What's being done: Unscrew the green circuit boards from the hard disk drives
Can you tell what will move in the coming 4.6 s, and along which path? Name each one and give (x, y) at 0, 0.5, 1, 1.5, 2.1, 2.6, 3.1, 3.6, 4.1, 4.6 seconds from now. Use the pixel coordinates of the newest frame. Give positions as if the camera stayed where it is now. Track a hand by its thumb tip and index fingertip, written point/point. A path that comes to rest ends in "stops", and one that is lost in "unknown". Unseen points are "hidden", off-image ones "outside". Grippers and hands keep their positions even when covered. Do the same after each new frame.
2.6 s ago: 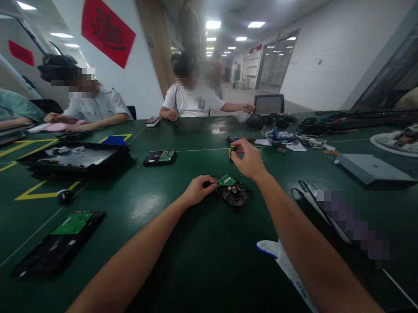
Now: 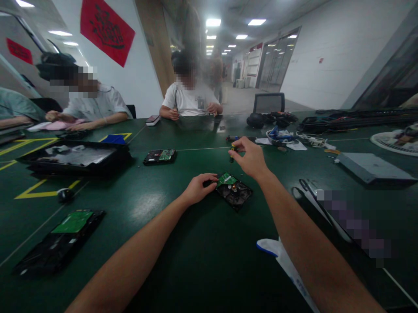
left hand: (216, 185)/(220, 180) (218, 187)/(220, 183) (220, 195)/(219, 183) stops

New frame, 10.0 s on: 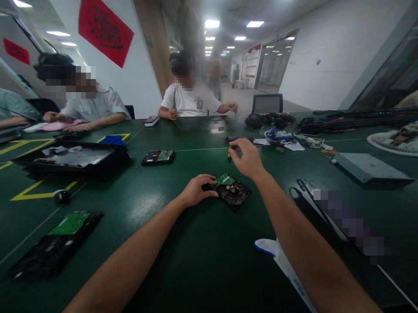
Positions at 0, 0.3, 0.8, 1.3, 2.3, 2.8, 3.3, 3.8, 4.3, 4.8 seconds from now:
right hand: (231, 150)/(230, 146) (231, 149)/(231, 147) (231, 149)/(230, 146) (232, 150)/(230, 146) (221, 150)/(225, 147) (230, 142)/(231, 144) (228, 145)/(225, 148) stops

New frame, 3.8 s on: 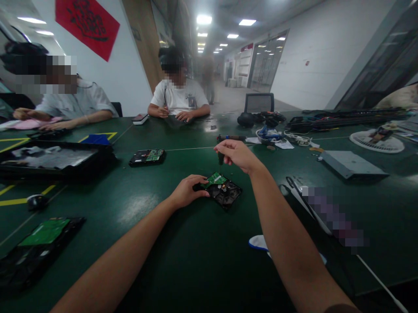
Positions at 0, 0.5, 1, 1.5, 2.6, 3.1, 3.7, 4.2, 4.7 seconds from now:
left hand: (208, 194)/(209, 183) (208, 195)/(209, 183) (209, 195)/(209, 183) (209, 195)/(208, 183) (204, 184)/(208, 183) stops

